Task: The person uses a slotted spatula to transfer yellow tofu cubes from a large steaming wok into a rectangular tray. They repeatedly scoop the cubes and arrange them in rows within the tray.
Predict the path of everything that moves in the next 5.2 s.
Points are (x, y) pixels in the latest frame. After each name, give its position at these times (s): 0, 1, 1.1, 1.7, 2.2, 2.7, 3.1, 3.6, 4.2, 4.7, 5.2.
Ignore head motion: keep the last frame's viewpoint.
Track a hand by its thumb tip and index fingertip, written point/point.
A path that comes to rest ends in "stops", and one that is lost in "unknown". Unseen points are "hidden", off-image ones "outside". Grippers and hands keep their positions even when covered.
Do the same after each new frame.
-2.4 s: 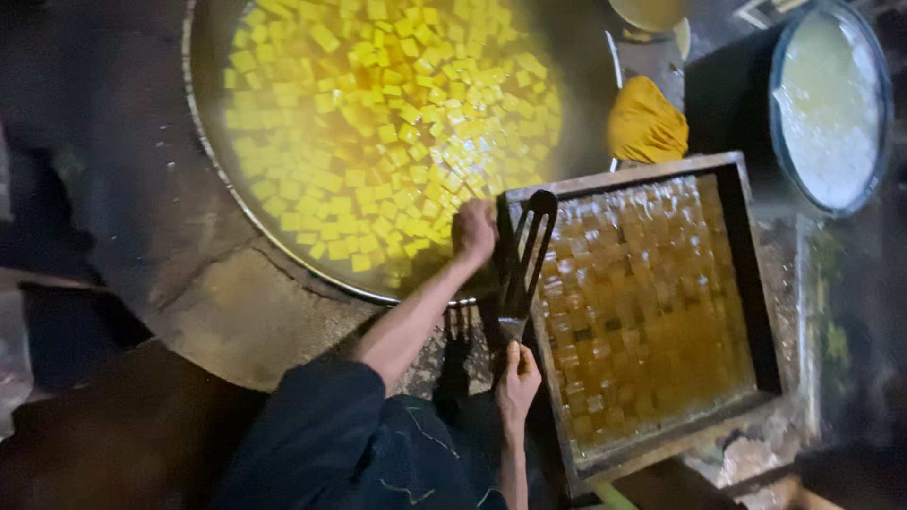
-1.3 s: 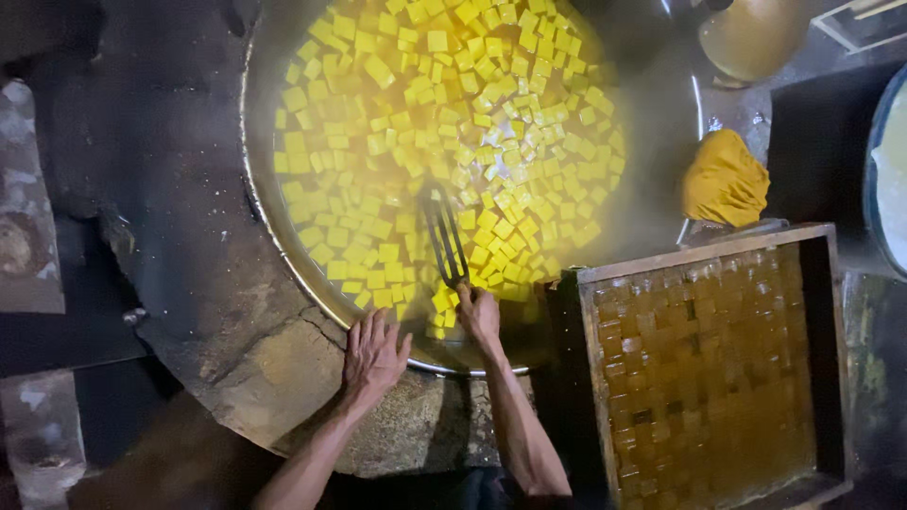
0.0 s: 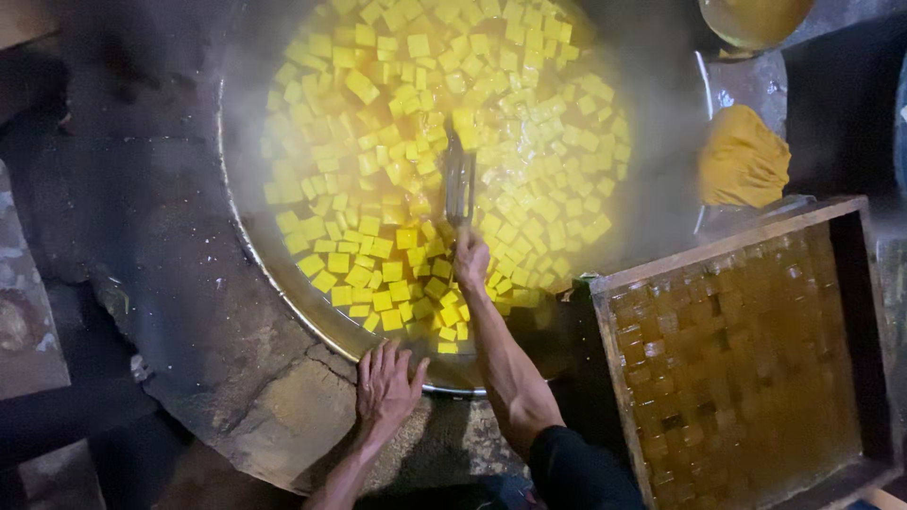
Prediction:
black slotted spatula: (459, 181) (459, 248) (460, 243) (445, 248) (425, 222) (522, 217) (640, 376) (641, 394) (657, 441) (560, 270) (465, 246)
scoop of yellow tofu cubes: hidden (455, 223) (456, 220) (434, 211) (419, 186) (538, 172) (652, 344) (605, 329) (613, 326) stops
left hand: (423, 362)/(405, 351) (424, 361)/(404, 345) (424, 361)/(404, 346) (424, 364)/(407, 351) (419, 363)/(403, 350) (403, 357)/(385, 343) (442, 336)/(432, 322) (579, 296)/(595, 284) (511, 301)/(512, 281) (444, 339)/(435, 320) (451, 356)/(436, 334)
right hand: (460, 220)/(457, 231) (469, 273)/(475, 280) (466, 265)/(474, 270) (467, 282)/(473, 281) (444, 255)/(449, 256) (543, 306)/(538, 298) (654, 443)/(655, 435) (634, 472)/(647, 474) outside (566, 366)/(563, 357) (474, 285)/(486, 287)

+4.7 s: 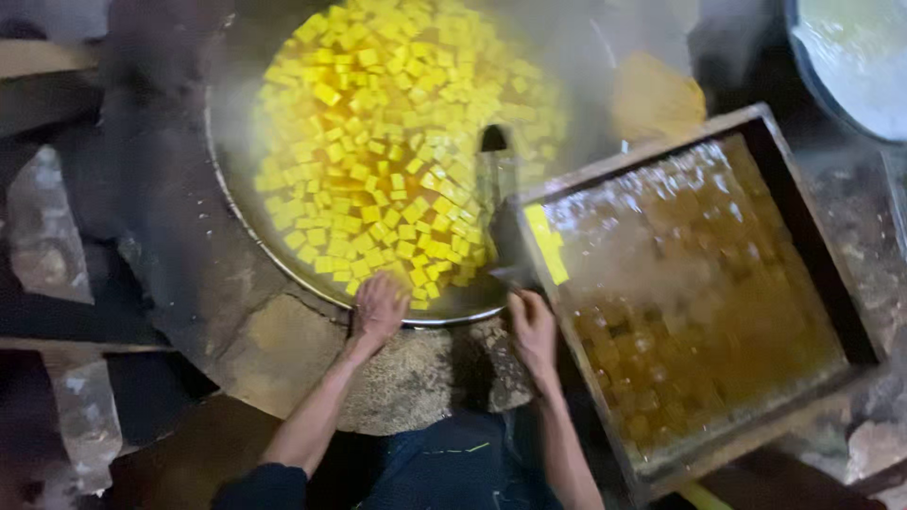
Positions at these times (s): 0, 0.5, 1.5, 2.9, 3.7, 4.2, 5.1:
black slotted spatula: (500, 213) (433, 222) (402, 197) (436, 168) (437, 194) (426, 198) (601, 352)
scoop of yellow tofu cubes: hidden hidden (384, 154) (429, 152) (436, 182) (417, 173) (604, 339)
left hand: (410, 294)/(402, 279) (420, 311)/(407, 296) (418, 325)/(407, 314) (420, 324)/(410, 314) (417, 320)/(408, 312) (416, 320)/(407, 313) (427, 305)/(422, 294)
right hand: (517, 299)/(519, 296) (442, 254)/(457, 258) (419, 243)/(424, 249) (442, 192)/(453, 204) (446, 238)/(452, 245) (430, 219)/(442, 226) (620, 417)/(631, 413)

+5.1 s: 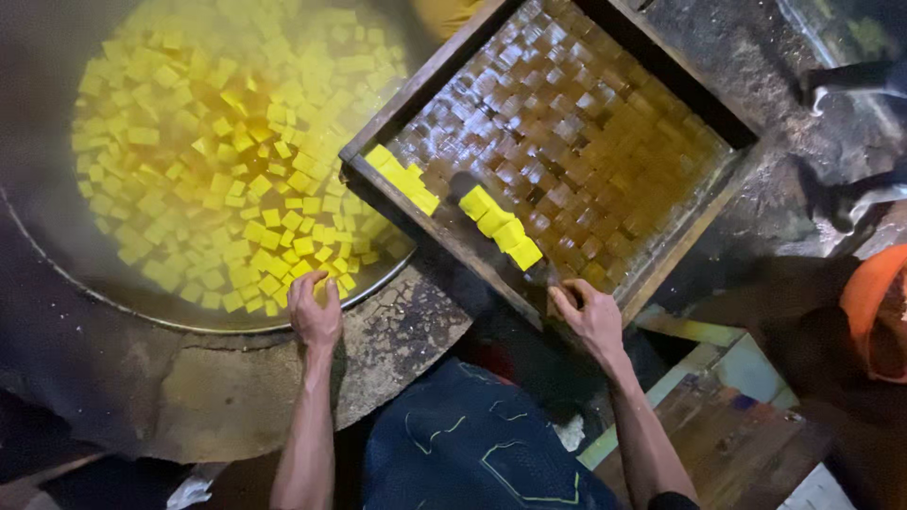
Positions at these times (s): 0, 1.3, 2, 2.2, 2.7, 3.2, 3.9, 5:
black slotted spatula: (510, 241) (302, 198) (325, 198) (305, 183) (302, 174) (299, 163) (268, 131) (280, 144)
scoop of yellow tofu cubes: (500, 227) (474, 227) stops
scoop of yellow tofu cubes: hidden hidden hidden (290, 162) (294, 155) (289, 139) (253, 105) (271, 125)
left hand: (332, 279)/(323, 272) (317, 279)/(301, 268) (346, 299)/(331, 295) (350, 303)/(336, 301) (350, 307)/(337, 305) (346, 308)/(337, 306) (345, 310)/(337, 309) (332, 305)/(323, 303)
right hand: (550, 290)/(562, 283) (361, 234)/(371, 244) (336, 213)/(358, 214) (322, 202)/(340, 210) (314, 195)/(331, 198) (312, 186)/(330, 195) (300, 172)/(311, 180) (336, 203)/(339, 206)

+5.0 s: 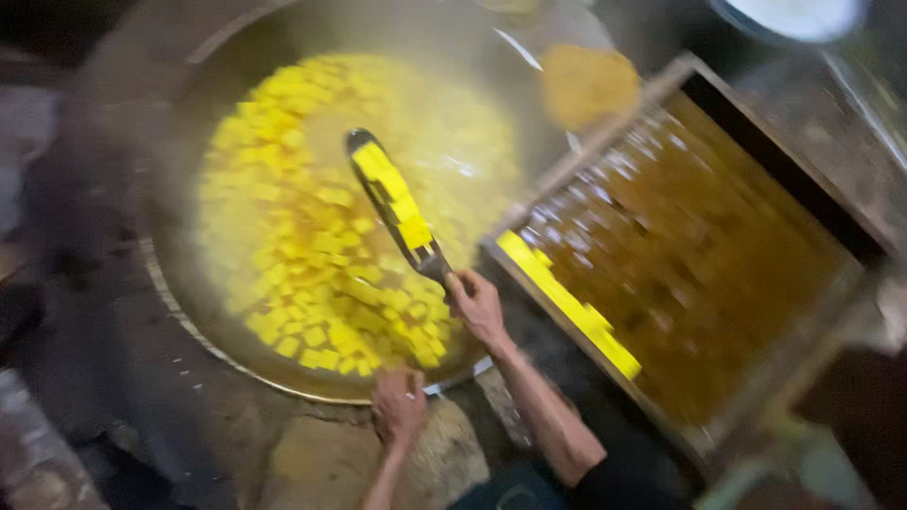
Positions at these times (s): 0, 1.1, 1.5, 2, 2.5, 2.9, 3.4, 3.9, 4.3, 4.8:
black slotted spatula: (401, 215) (724, 384) (739, 384) (445, 256) (427, 263) (382, 212) (409, 273) (405, 255) (374, 241) (373, 244)
scoop of yellow tofu cubes: (393, 195) (657, 402) (641, 400) (647, 370) stops
scoop of yellow tofu cubes: hidden hidden hidden hidden hidden (351, 173) (398, 270) (375, 244) (347, 227) (353, 229)
left hand: (419, 373)/(408, 369) (641, 397)/(646, 379) (660, 427)/(661, 413) (415, 342)/(400, 327) (424, 364)/(402, 353) (429, 370)/(411, 360) (426, 368)/(408, 358) (428, 365)/(404, 352) (424, 367)/(408, 355) (419, 366)/(405, 361)
right hand: (449, 278)/(447, 279) (756, 471)/(771, 468) (756, 477)/(762, 475) (504, 327)/(505, 322) (438, 285)/(453, 283) (406, 245)/(414, 249) (451, 309)/(462, 302) (421, 283)/(434, 280) (394, 259)/(408, 263) (385, 258)/(403, 266)

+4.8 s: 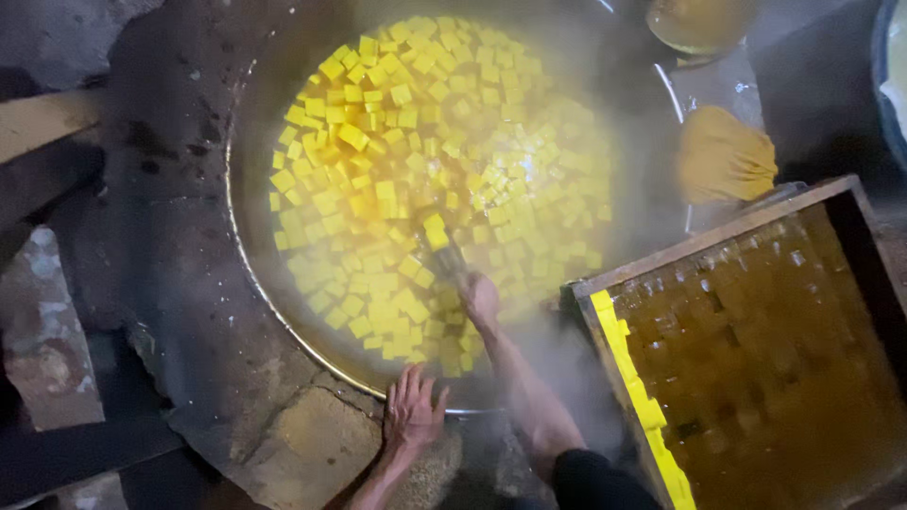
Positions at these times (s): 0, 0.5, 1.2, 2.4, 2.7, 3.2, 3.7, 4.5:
black slotted spatula: (444, 248) (418, 174) (661, 372) (666, 383) (663, 408) (471, 285) (456, 265) (418, 205)
scoop of yellow tofu cubes: (434, 228) (407, 136) (676, 345) (631, 325) stops
scoop of yellow tofu cubes: hidden hidden hidden hidden hidden hidden (440, 226) (406, 162)
left hand: (446, 391)/(431, 377) (441, 386)/(424, 363) (484, 352)/(482, 342) (456, 353)/(453, 339) (400, 383)/(391, 368) (437, 369)/(418, 349) (440, 377)/(420, 359) (439, 377)/(414, 352)
right hand: (451, 268)/(463, 280) (453, 236)/(450, 245) (686, 439)/(693, 433) (664, 422)/(681, 423) (682, 414)/(695, 414) (499, 319)/(507, 329) (473, 303)/(477, 323) (439, 263)/(445, 271)

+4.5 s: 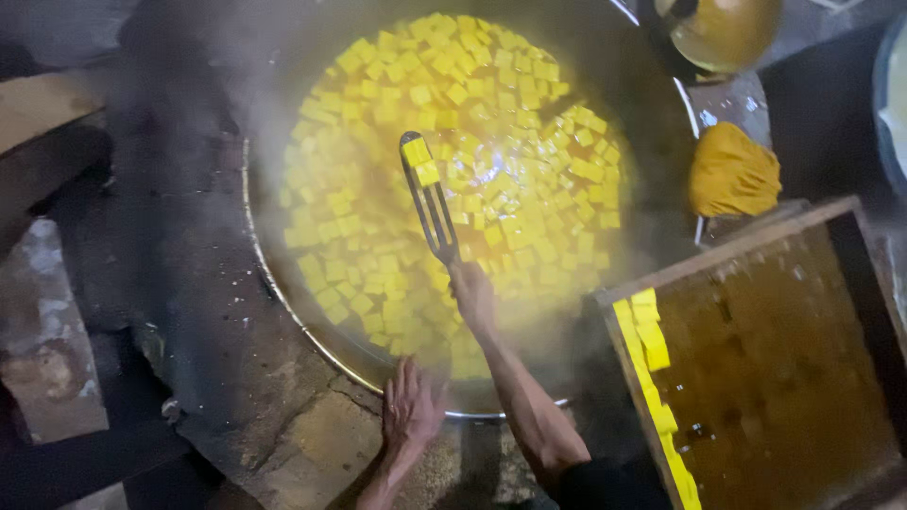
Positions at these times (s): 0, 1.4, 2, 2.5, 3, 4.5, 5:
black slotted spatula: (431, 205) (491, 265) (501, 203) (684, 406) (646, 409) (510, 285) (496, 269)
scoop of yellow tofu cubes: (421, 162) (485, 242) (504, 172) (689, 391) (641, 404) (679, 422) (679, 422)
left hand: (448, 382)/(421, 356) (443, 388)/(422, 373) (432, 382)/(412, 359) (451, 381)/(444, 366) (583, 378)/(585, 361) (446, 382)/(420, 354) (445, 389)/(421, 369)
right hand: (452, 266)/(456, 274) (483, 285)/(490, 298) (512, 283)/(505, 284) (707, 494)/(707, 486) (658, 484)/(671, 482) (518, 332)/(528, 340) (499, 311)/(506, 319)

